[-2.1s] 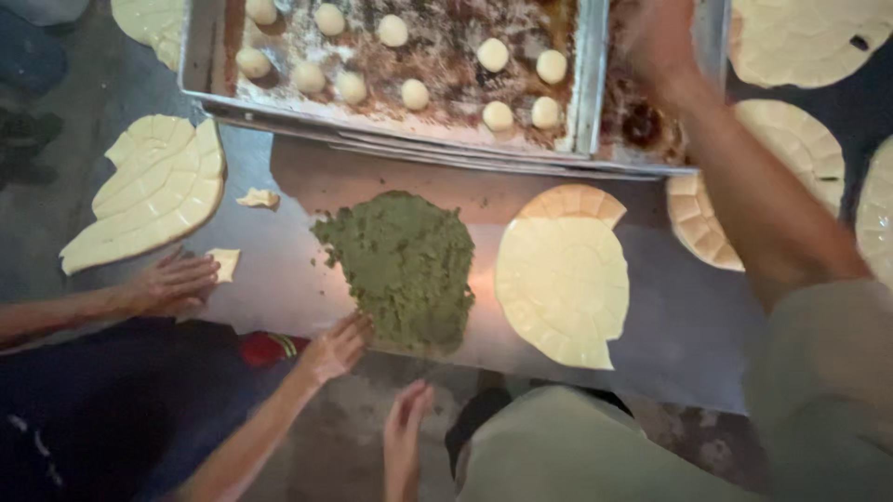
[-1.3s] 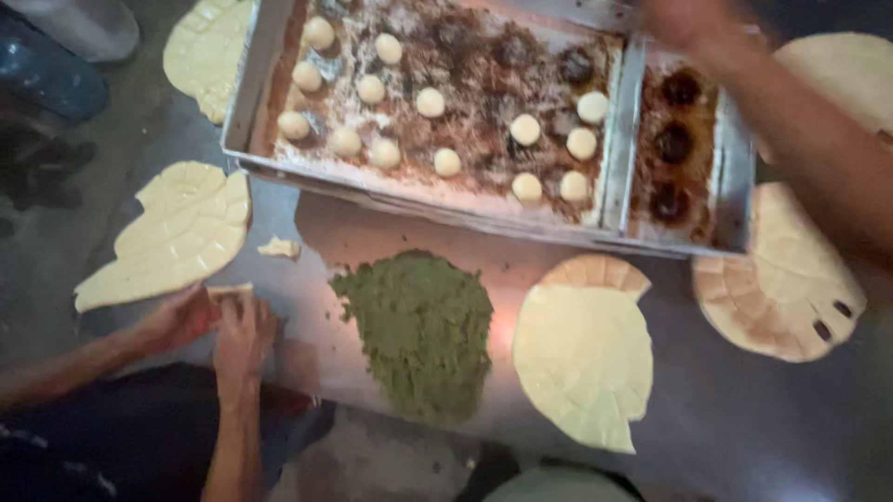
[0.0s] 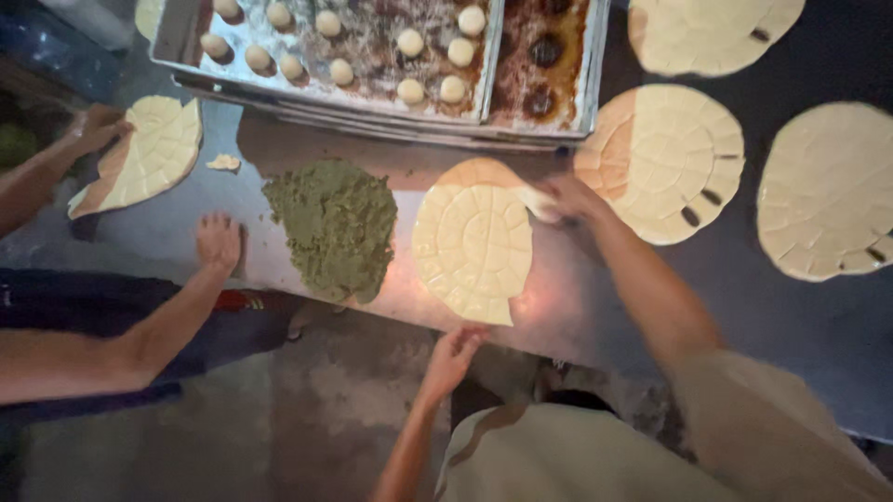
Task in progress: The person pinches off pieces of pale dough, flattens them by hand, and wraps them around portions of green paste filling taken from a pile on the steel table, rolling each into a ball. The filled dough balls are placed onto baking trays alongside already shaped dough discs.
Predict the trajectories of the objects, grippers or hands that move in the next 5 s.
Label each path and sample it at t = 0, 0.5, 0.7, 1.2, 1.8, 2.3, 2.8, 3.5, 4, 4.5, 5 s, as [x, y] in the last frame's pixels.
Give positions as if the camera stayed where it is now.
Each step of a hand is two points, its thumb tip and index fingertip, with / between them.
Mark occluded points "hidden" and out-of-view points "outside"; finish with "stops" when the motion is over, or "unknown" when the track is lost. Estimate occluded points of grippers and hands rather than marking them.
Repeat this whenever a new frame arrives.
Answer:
pale dough piece: [539, 204] [492, 285] [439, 306] [379, 332] [379, 293] [407, 254] [560, 252] [580, 302] [578, 299] [622, 300] [628, 294]
left hand: [477, 338]/[483, 332] [478, 273]/[498, 268] [428, 296]/[439, 291] [365, 322]/[377, 317] [365, 294]/[377, 285] [399, 259]/[401, 247] [551, 261]/[553, 240] [576, 305]/[577, 286] [567, 305]/[573, 288] [523, 337]/[525, 312] [559, 318]/[559, 309]
right hand: [541, 214]/[541, 195] [497, 275]/[491, 266] [423, 248]/[420, 234] [397, 238]/[386, 226] [404, 230]/[398, 217] [419, 248]/[417, 236] [565, 258]/[561, 241] [582, 298]/[585, 288] [586, 307]/[578, 297] [626, 303]/[625, 297] [633, 298]/[629, 289]

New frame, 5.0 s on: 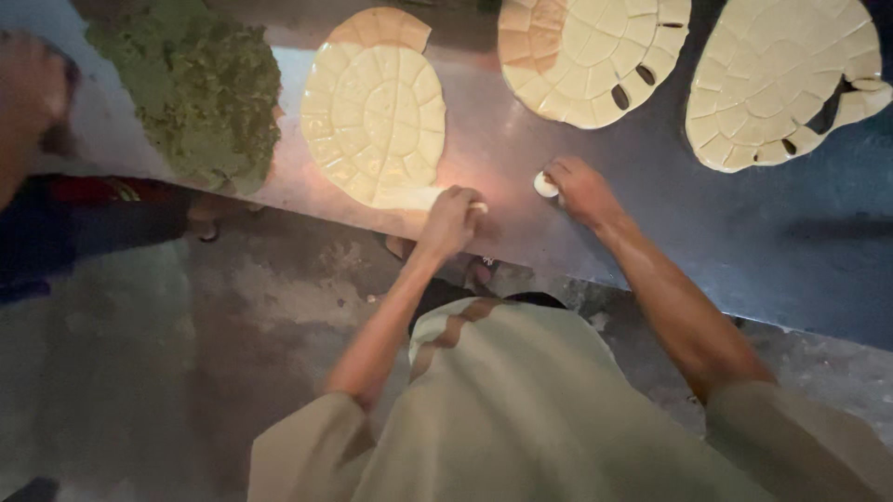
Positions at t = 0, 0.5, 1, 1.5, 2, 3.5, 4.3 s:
pale dough piece: [547, 183] [538, 188] [537, 193] [557, 114] hidden hidden hidden
pale dough piece: hidden hidden hidden hidden hidden [433, 192] [252, 219]
left hand: [472, 207]/[473, 198] [435, 254]/[446, 240] [404, 248]/[410, 232] [331, 219]/[337, 205] [228, 230]/[230, 216] [416, 177]/[459, 177] [233, 207]/[248, 201]
right hand: [552, 187]/[549, 176] [542, 192]/[540, 182] [517, 146]/[520, 126] [585, 129]/[574, 114] outside [440, 206]/[428, 182] [253, 59]/[242, 47]

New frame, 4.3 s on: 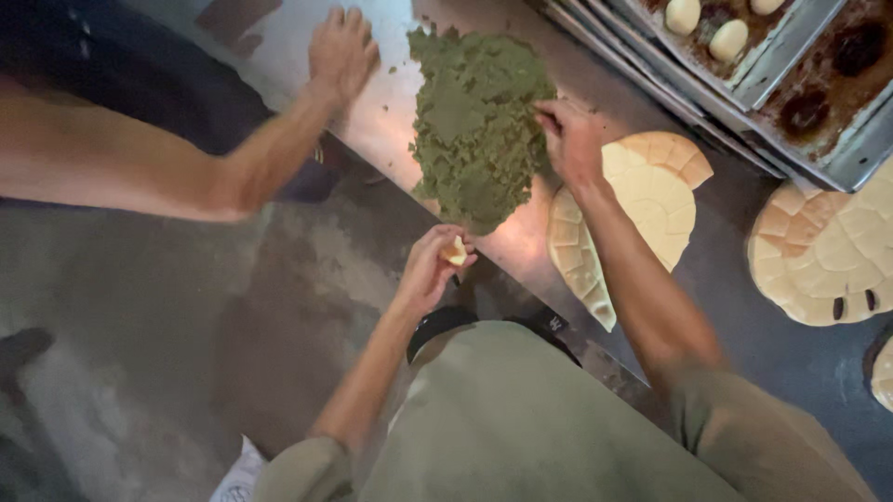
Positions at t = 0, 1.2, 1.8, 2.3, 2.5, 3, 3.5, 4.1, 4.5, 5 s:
pale dough piece: [455, 251] [457, 225] [585, 206] [760, 306] [749, 337] [686, 328] [686, 318] [720, 331] stops
portion of green paste: hidden hidden [597, 212] [703, 300] [744, 334] hidden hidden hidden hidden hidden
left hand: [446, 233]/[457, 231] [457, 219]/[462, 210] [574, 201]/[583, 191] [748, 314]/[768, 275] [726, 320]/[745, 296] [663, 323]/[687, 308] [658, 309]/[676, 301] [581, 304]/[578, 283] [494, 276]/[498, 264] [496, 262]/[502, 252]
right hand: [540, 122]/[537, 107] [562, 114]/[565, 99] [602, 223]/[607, 203] [761, 317]/[772, 300] [758, 354]/[776, 333] [681, 321]/[686, 316] [670, 326]/[676, 312] [716, 331]/[716, 324] [730, 335]/[734, 331] [730, 336]/[733, 330]

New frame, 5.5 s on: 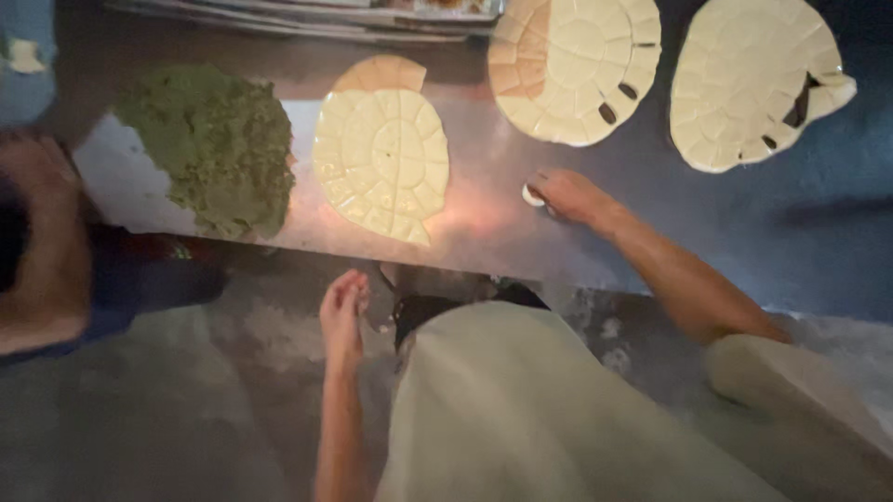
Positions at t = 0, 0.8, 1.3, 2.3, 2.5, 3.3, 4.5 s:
pale dough piece: [533, 194] [543, 168] [510, 99] outside stops
pale dough piece: hidden hidden hidden [502, 119] [564, 153] [311, 221] [258, 139]
left hand: [352, 285]/[354, 274] [350, 276]/[354, 266] [299, 250]/[305, 239] [402, 224]/[411, 215] [463, 204]/[481, 207] [281, 213]/[291, 201] [233, 142]/[240, 126]
right hand: [546, 196]/[532, 185] [559, 178]/[552, 160] unknown

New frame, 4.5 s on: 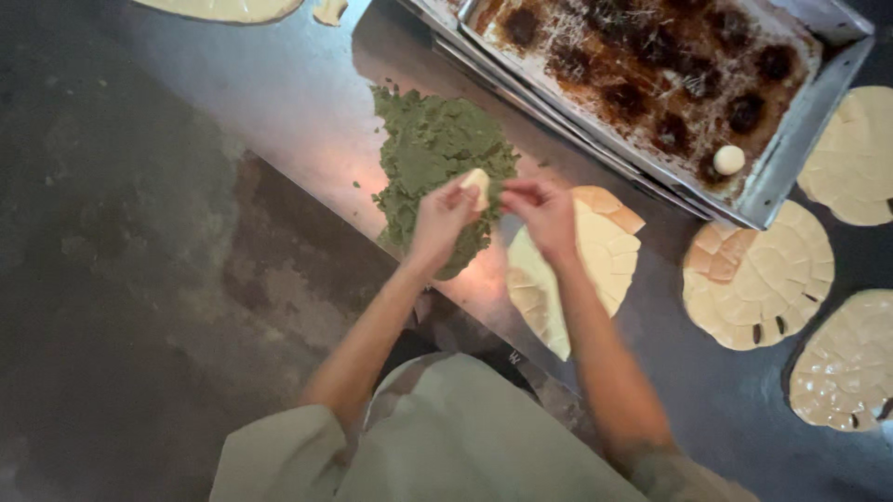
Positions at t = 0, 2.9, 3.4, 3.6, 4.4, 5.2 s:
pale dough piece: [474, 188] hidden outside [685, 128] stops
pale dough piece: hidden hidden hidden hidden [618, 213] [628, 284]
left hand: [470, 190]/[474, 174] [504, 238]/[508, 228] [493, 266]/[498, 254] [469, 293]/[472, 282] [607, 241]/[620, 208] [596, 242]/[622, 254]

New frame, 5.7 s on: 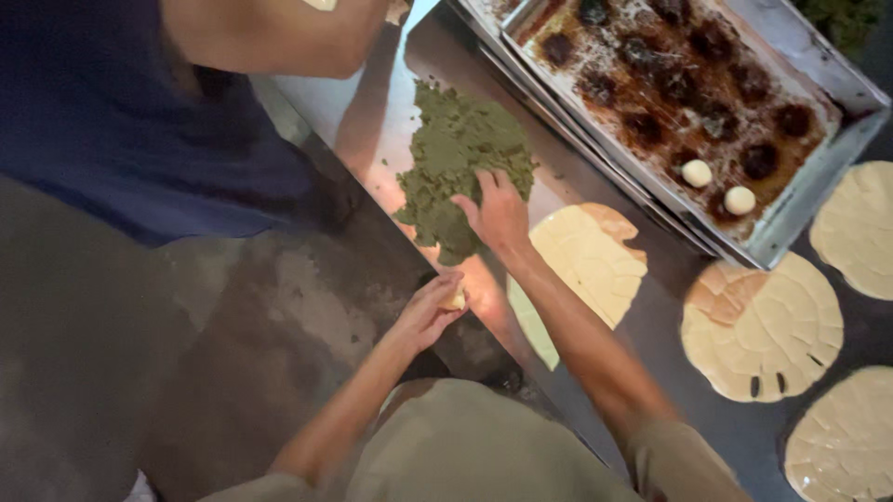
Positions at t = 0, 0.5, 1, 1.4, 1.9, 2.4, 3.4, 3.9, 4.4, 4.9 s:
pale dough piece: [453, 297] [440, 245] [465, 207] [511, 211] [607, 277] [617, 317] [634, 385] [669, 400] [659, 401] [656, 404]
left hand: [454, 282]/[460, 273] [434, 225]/[448, 231] [458, 196]/[464, 205] [500, 207]/[506, 193] [595, 291]/[600, 282] [655, 336]/[660, 325] [618, 385]/[635, 350] [494, 350]/[489, 337] [537, 366]/[539, 360] [478, 342]/[478, 335]
right hand: [468, 198]/[480, 179] [492, 212]/[496, 188] [513, 208]/[515, 187] [535, 206]/[535, 194] [598, 278]/[601, 277] [698, 329]/[695, 332] [640, 389]/[649, 383] [677, 408]/[677, 395] [665, 408]/[661, 403] [657, 408]/[656, 397]

